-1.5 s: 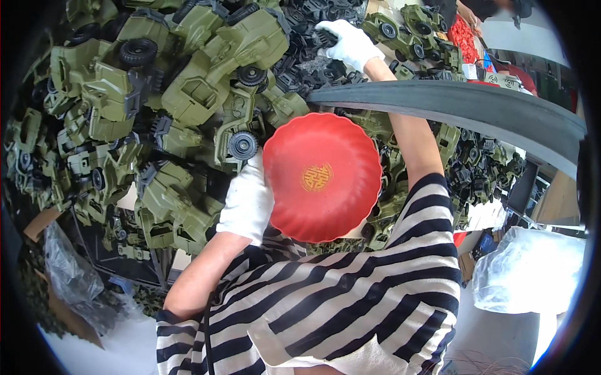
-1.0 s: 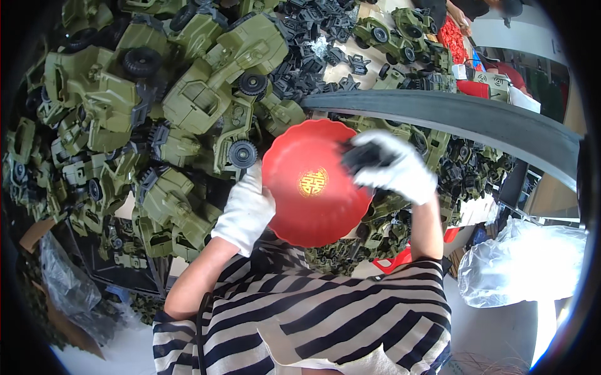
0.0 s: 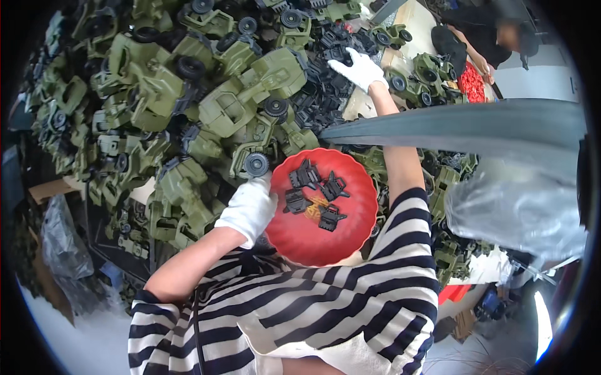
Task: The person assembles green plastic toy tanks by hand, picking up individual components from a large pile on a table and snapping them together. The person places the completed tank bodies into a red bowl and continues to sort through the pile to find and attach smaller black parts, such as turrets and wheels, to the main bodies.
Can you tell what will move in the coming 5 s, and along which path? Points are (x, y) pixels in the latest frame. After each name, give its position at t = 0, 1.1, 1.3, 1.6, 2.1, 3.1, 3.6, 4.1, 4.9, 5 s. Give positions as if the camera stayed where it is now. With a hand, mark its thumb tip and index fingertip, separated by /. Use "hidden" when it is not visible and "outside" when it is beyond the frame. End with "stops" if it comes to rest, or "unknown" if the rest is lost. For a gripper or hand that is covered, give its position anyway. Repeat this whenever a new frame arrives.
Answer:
red scalloped bowl: (321, 207) (318, 202) (318, 196) (323, 194) (279, 184) (280, 246) (288, 229) (273, 229) (278, 236) (283, 241)
handful of black plastic parts: hidden (366, 72) (413, 109) (368, 210) hidden hidden hidden hidden hidden hidden
green toy jeep: hidden hidden hidden hidden (329, 239) (341, 218) (349, 218) (349, 226) stops
left hand: (275, 195)/(270, 178) (265, 199)/(263, 170) (263, 193)/(269, 167) (271, 196)/(281, 171) (211, 197)/(222, 162) (237, 248)/(242, 224) (251, 232)/(246, 208) (245, 237)/(237, 206) (245, 238)/(238, 223) (242, 252)/(234, 236)
right hand: (333, 66)/(353, 50) (364, 85)/(373, 68) (403, 120)/(418, 104) (357, 227)/(380, 194) (337, 254)/(361, 222) (333, 233)/(353, 224) (343, 232)/(367, 224) (395, 154)/(401, 148) (490, 195)/(511, 198) (458, 175)/(471, 166)

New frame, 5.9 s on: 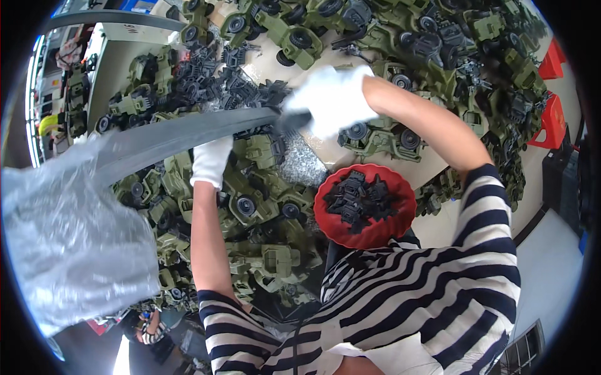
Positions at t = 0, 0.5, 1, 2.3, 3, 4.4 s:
left hand: (230, 132)/(225, 118) (246, 115)/(243, 108) (230, 111)/(230, 108) (300, 186)/(282, 166) (244, 110)/(234, 102) (296, 160)/(295, 159)
right hand: (319, 127)/(288, 117) (274, 98)/(250, 86) (309, 150)/(308, 135) (252, 81)/(252, 77) (356, 204)/(342, 184) (261, 83)/(277, 79)

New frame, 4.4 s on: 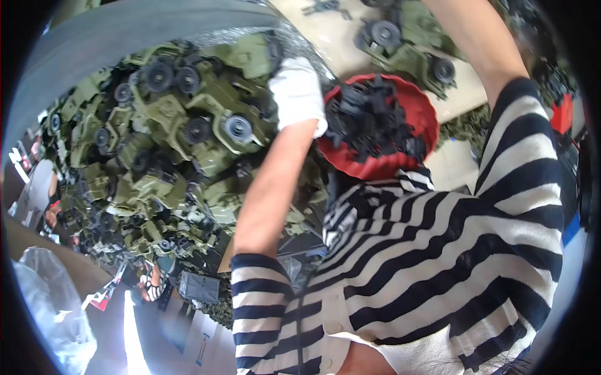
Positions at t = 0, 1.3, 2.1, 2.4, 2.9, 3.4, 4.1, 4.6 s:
green toy jeep: hidden hidden hidden hidden (117, 69) (151, 47) (142, 54) (129, 67)
left hand: (296, 75)/(295, 74) (226, 92)/(214, 79) (230, 84)/(217, 78) (239, 90)/(223, 87) (124, 92)/(124, 98) (125, 63)/(112, 53) (118, 75)/(116, 57) (102, 87)/(97, 73)
right hand: outside (190, 34)/(191, 28) (325, 99)/(324, 90) (231, 63)/(220, 47) (208, 10)/(212, 7) (329, 122)/(313, 85) (187, 23)/(198, 6) (91, 80)/(103, 57)

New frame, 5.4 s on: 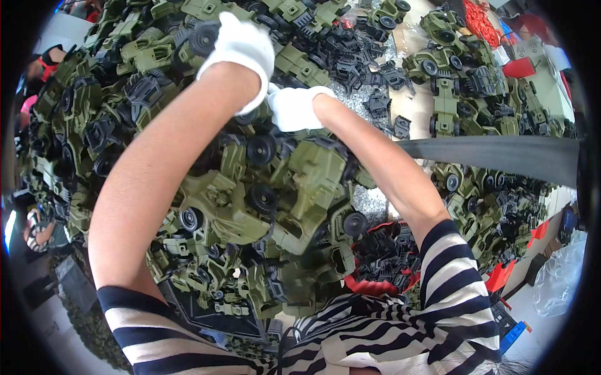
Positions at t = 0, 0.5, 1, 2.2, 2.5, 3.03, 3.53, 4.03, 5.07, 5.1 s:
handful of black plastic parts: hidden hidden hidden (279, 91) (324, 81) (383, 250) hidden hidden hidden hidden
green toy jeep: (202, 45) (161, 67) (166, 77) hidden hidden hidden hidden hidden hidden hidden
green toy jeep: hidden hidden (227, 63) (216, 64) (259, 78) (252, 78) (252, 75) (258, 72) (246, 73) (246, 72)
left hand: (238, 75)/(239, 67) (222, 100)/(225, 104) (218, 105)/(227, 112) (254, 113)/(254, 90) (244, 84)/(247, 67) (237, 79)/(243, 55) (234, 78)/(242, 59) (230, 73)/(248, 49) (222, 74)/(237, 51) (222, 74)/(236, 51)
right hand: (279, 117)/(264, 107) (274, 93)/(257, 76) (276, 87)/(261, 78) (290, 101)/(289, 98) (335, 116)/(335, 103) (388, 278)/(392, 252) (266, 117)/(244, 113) (262, 120)/(257, 114) (307, 128)/(286, 125) (316, 126)/(295, 123)

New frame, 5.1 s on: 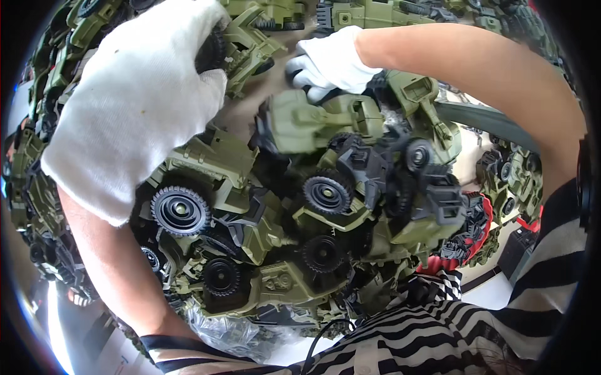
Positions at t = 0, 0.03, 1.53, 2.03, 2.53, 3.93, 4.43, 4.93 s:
handful of black plastic parts: hidden hidden hidden hidden hidden (396, 59) (407, 20) (484, 150)
green toy jeep: (423, 112) (423, 112) (423, 112) (426, 136) hidden (427, 134) stops
green toy jeep: (376, 14) (376, 14) (376, 14) (417, 24) (422, 16) hidden hidden hidden
green toy jeep: (423, 211) (423, 211) (423, 211) (423, 211) (483, 243) hidden hidden hidden
left hand: (198, 62)/(210, 17) (197, 63)/(209, 18) (303, 74)/(297, 70) (344, 43)/(347, 6) (359, 23)/(362, 2) (356, 90)/(388, 28) (402, 40)/(395, 18) (487, 181)/(487, 134)
right hand: (340, 96)/(312, 97) (351, 90)/(322, 93) (473, 253)/(473, 229) (399, 94)/(413, 47) (498, 277)/(528, 273) (427, 85)/(404, 34) (423, 54)/(404, 13) (528, 140)/(527, 99)

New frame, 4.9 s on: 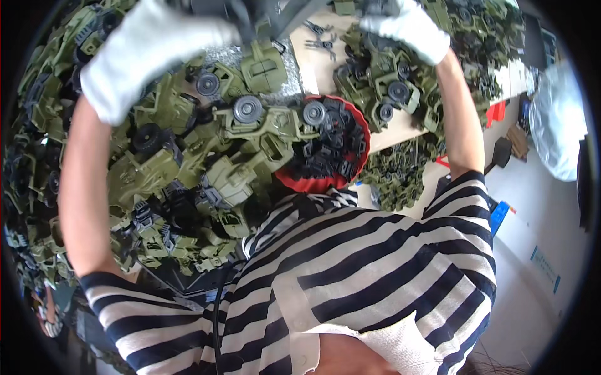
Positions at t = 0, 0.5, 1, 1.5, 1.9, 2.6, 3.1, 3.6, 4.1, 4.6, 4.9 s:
small black plastic part: hidden hidden hidden hidden (276, 51) (271, 63) (369, 136) hidden hidden hidden hidden
small black plastic part: hidden hidden hidden hidden (223, 33) (176, 46) hidden hidden hidden hidden hidden
green toy jeep: (263, 61) (263, 61) (252, 42) (236, 22) (354, 47) hidden hidden hidden hidden hidden hidden
left hand: (231, 30)/(239, 6) (316, 167)/(336, 146) (315, 184)/(321, 167) (215, 82)/(214, 80) (224, 72)/(224, 71) (201, 25)/(192, 19) (189, 20)/(179, 15) (329, 147)/(330, 136) (314, 194)/(322, 162) (227, 159)/(228, 136) (230, 146)/(232, 126)
right hand: (363, 26)/outside (356, 159)/(357, 121) (259, 75)/(288, 68) (243, 48)/(246, 48) (350, 80)/(367, 48) (278, 55)/(268, 54) (361, 147)/(364, 124) (373, 134)/(379, 112) (222, 93)/(228, 55) (185, 56)/(153, 34) (188, 29)/(185, 16)

